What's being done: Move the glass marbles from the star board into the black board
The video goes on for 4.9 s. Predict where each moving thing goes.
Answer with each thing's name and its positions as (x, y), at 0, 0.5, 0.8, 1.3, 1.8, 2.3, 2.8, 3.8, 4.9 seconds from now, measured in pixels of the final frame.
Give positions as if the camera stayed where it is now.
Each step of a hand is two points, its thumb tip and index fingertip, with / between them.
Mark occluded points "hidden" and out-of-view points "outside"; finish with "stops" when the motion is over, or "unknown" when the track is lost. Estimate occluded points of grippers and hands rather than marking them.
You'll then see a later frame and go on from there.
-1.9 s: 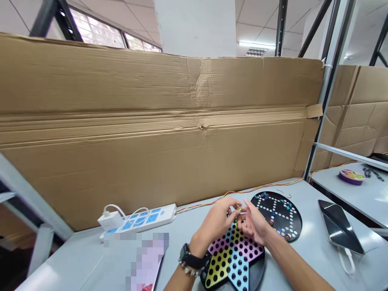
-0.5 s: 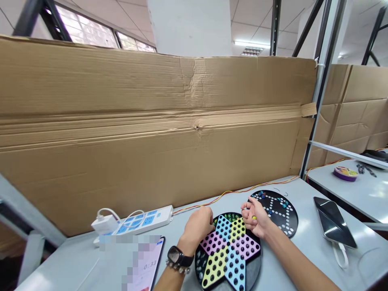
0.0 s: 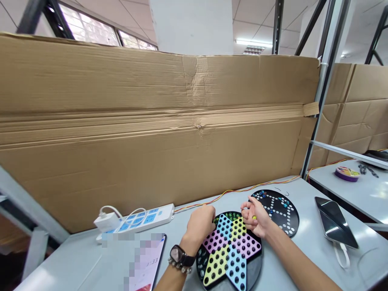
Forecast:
left hand: (207, 225)/(213, 223) (225, 214)/(227, 211) (233, 213)/(237, 212) (207, 228)/(216, 229) (205, 232)/(217, 231) (206, 230)/(216, 229) (206, 224)/(215, 224) (211, 214)/(212, 214) (213, 213)/(215, 213)
right hand: (246, 195)/(242, 207) (241, 198)/(239, 212) (237, 204)/(240, 215) (242, 199)/(243, 210) (241, 199)/(243, 211) (242, 199)/(242, 211) (242, 199)/(242, 211) (240, 199)/(241, 211) (240, 200)/(239, 212)

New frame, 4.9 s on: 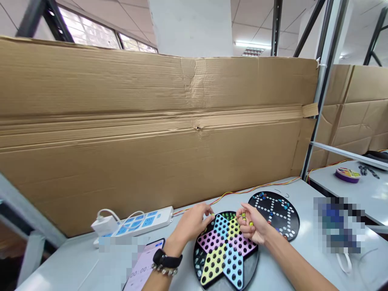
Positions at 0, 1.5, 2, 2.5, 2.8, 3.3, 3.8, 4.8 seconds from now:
left hand: (213, 216)/(214, 216) (207, 228)/(213, 229) (213, 219)/(216, 219) (224, 212)/(228, 211) (201, 234)/(206, 233) (202, 233)/(208, 231) (239, 217)/(246, 216) (199, 231)/(204, 230)
right hand: (239, 202)/(239, 215) (238, 204)/(241, 214) (239, 205)/(240, 215) (240, 203)/(243, 212) (242, 200)/(243, 211) (240, 202)/(241, 212) (239, 205)/(240, 216) (244, 212)/(247, 213)

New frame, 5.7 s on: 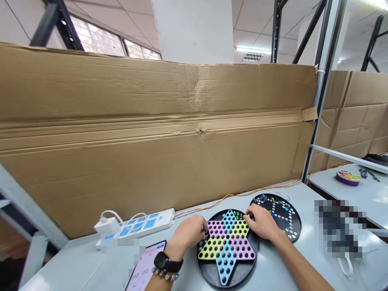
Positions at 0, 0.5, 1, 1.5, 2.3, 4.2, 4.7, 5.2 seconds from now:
handful of clear glass marbles: hidden hidden (235, 216) (250, 216) (249, 218) hidden (246, 221) (245, 223)
left hand: (199, 238)/(206, 233) (203, 238)/(205, 240) (225, 212)/(227, 214) (209, 228)/(214, 226) (197, 241)/(205, 237) (230, 222)/(233, 222) (196, 248)/(202, 240) (204, 230)/(205, 231)
right hand: (247, 215)/(247, 219) (247, 215)/(246, 218) (235, 206)/(233, 220) (244, 203)/(245, 211) (243, 202)/(243, 213) unknown

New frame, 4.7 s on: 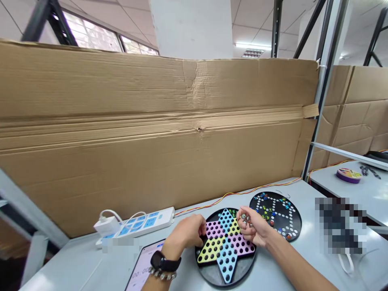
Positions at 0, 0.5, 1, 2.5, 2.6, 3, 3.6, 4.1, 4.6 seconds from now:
multicolored star checkers board: (226, 242) (226, 242) (226, 242) (226, 242) (226, 242) (226, 242) (225, 243) (220, 249) (219, 250)
handful of clear glass marbles: (246, 219) (245, 221) (242, 224) hidden hidden (268, 205) hidden hidden hidden
left hand: (196, 246)/(203, 238) (204, 228)/(205, 229) (230, 218)/(234, 218) (236, 222)/(241, 220) (234, 218)/(239, 215) (224, 212)/(226, 209) (222, 213)/(225, 210) (222, 215)/(225, 211) (224, 215)/(226, 213)
right hand: (238, 206)/(240, 218) (238, 207)/(237, 218) (234, 213)/(236, 223) unknown

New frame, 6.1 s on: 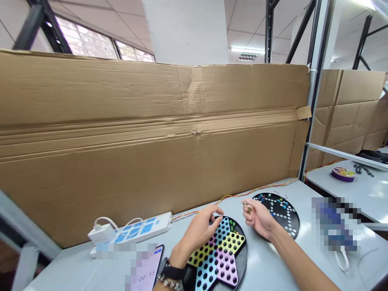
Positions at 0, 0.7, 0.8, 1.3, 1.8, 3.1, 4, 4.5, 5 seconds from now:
multicolored star checkers board: (216, 255) (216, 255) (216, 255) (216, 255) (216, 255) (216, 255) (216, 255) (216, 255) (209, 263)
handful of green glass marbles: (234, 226) (234, 226) (234, 226) (234, 227) (242, 207) (251, 214) (246, 222) (249, 214) (247, 218)
left hand: (220, 217)/(223, 216) (220, 218)/(223, 219) (221, 218)/(223, 220) (221, 218)/(223, 221) (225, 222)/(228, 222) (238, 231)/(236, 236) (234, 210)/(235, 210) (236, 227)/(237, 226) (230, 234)/(233, 228)
right hand: (243, 201)/(243, 205) (235, 229)/(235, 232) (235, 229)/(235, 233) (244, 231)/(237, 232) (240, 205)/(241, 209) (246, 198)/(245, 207) (238, 206)/(238, 217) (243, 201)/(244, 210) (242, 203)/(240, 212)

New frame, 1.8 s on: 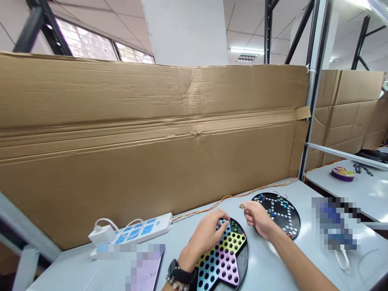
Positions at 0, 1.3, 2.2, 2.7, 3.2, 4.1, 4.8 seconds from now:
multicolored star checkers board: (217, 255) (217, 255) (217, 255) (217, 255) (210, 264) stops
handful of green glass marbles: (242, 207) (252, 214) (247, 222) (250, 214) (248, 218) (250, 215) (259, 206)
left hand: (226, 222)/(229, 223) (238, 231)/(236, 236) (235, 210)/(236, 210) (237, 227)/(238, 227) (231, 235)/(234, 229) (235, 222)/(237, 223) (240, 245)/(241, 251)
right hand: (241, 205)/(241, 210) (247, 198)/(246, 207) (239, 207)/(239, 218) (244, 201)/(245, 211) (243, 203)/(241, 213) (244, 205)/(246, 211) (259, 205)/(258, 204)

